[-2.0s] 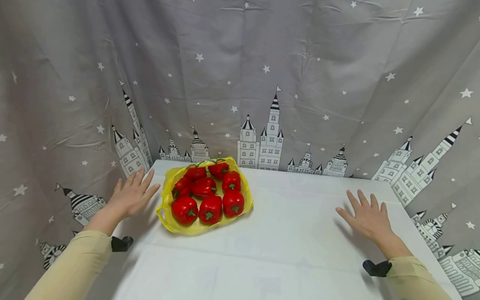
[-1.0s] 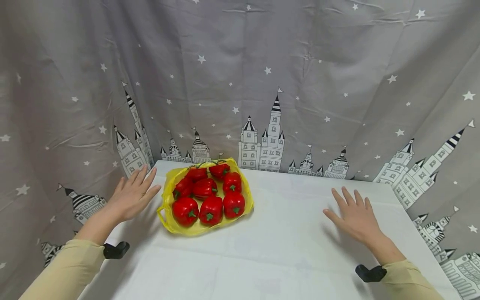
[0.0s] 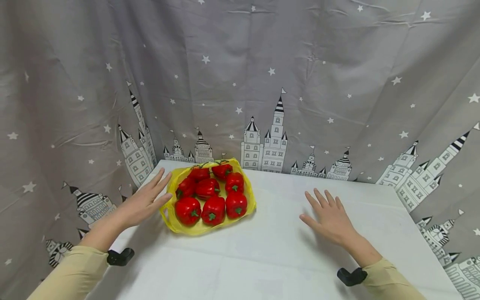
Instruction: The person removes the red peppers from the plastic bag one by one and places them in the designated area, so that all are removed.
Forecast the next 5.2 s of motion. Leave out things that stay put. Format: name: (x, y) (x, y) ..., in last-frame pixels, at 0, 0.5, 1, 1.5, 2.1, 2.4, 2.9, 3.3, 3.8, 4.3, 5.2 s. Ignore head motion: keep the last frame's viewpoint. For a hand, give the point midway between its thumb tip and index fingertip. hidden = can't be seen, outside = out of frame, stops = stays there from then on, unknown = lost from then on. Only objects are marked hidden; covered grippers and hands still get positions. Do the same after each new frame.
red bell pepper: (236, 205) (236, 205) (236, 205) (236, 205) (236, 205) (236, 205) (234, 205) (234, 205) (233, 207) (233, 208) (258, 203)
left hand: (162, 185) (170, 190) (172, 192) (171, 193) (169, 194) (171, 192) stops

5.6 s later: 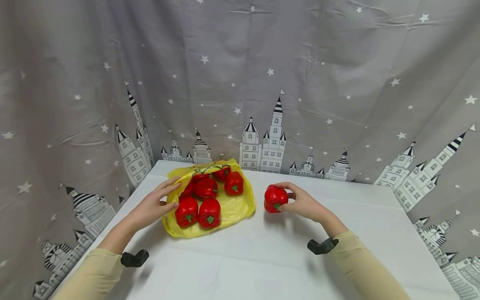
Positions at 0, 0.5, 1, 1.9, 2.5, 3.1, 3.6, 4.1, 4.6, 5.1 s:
red bell pepper: (275, 198) (287, 195) (290, 193) stops
left hand: (173, 193) (172, 188) (171, 183) (174, 183) stops
right hand: (268, 197) (279, 192) (281, 190) (280, 186) (284, 187) (281, 176) (236, 194) (219, 200) (211, 206) (208, 206)

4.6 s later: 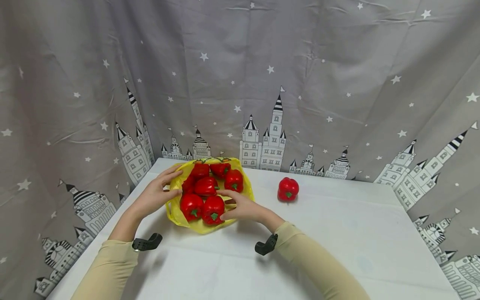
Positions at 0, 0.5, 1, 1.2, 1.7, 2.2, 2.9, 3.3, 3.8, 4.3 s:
red bell pepper: (213, 210) (213, 210) (213, 211) (213, 211) (214, 210) (216, 209) (238, 199) (266, 189) (301, 182) (316, 183)
right hand: (210, 204) (208, 204) (206, 206) (205, 208) (205, 208) (207, 205) (231, 196) (258, 187) (293, 180) (307, 180)

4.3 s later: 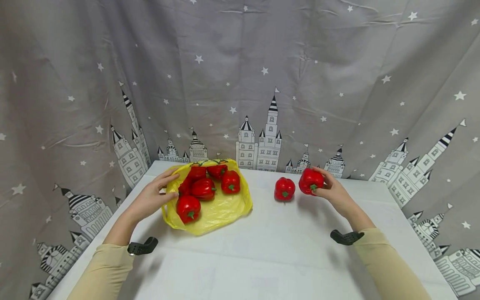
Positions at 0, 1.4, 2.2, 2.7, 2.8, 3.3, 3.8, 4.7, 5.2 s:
red bell pepper: (311, 182) (310, 192) stops
right hand: (303, 179) (303, 188) (301, 188) (307, 188) (310, 187) (311, 176) (281, 181) (225, 198) (203, 205)

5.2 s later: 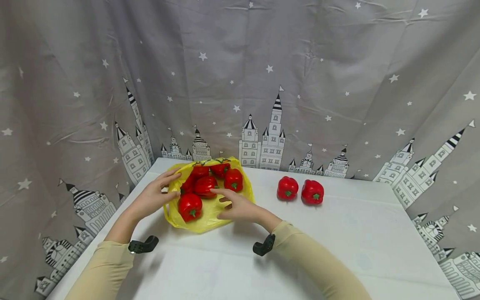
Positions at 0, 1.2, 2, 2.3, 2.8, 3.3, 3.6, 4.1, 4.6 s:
red bell pepper: (190, 207) (190, 207) (190, 209) (190, 210) (193, 212) (211, 205) (239, 196) (292, 180) (327, 178)
right hand: (205, 203) (184, 206) (181, 206) (181, 207) (184, 208) (205, 203) (230, 194) (282, 181) (318, 178)

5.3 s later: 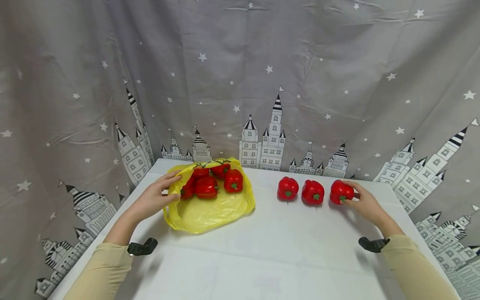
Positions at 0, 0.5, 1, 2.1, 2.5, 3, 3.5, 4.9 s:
right hand: (332, 190) (333, 194) (336, 194) (349, 185) (334, 176) (298, 178) (264, 184) (225, 179)

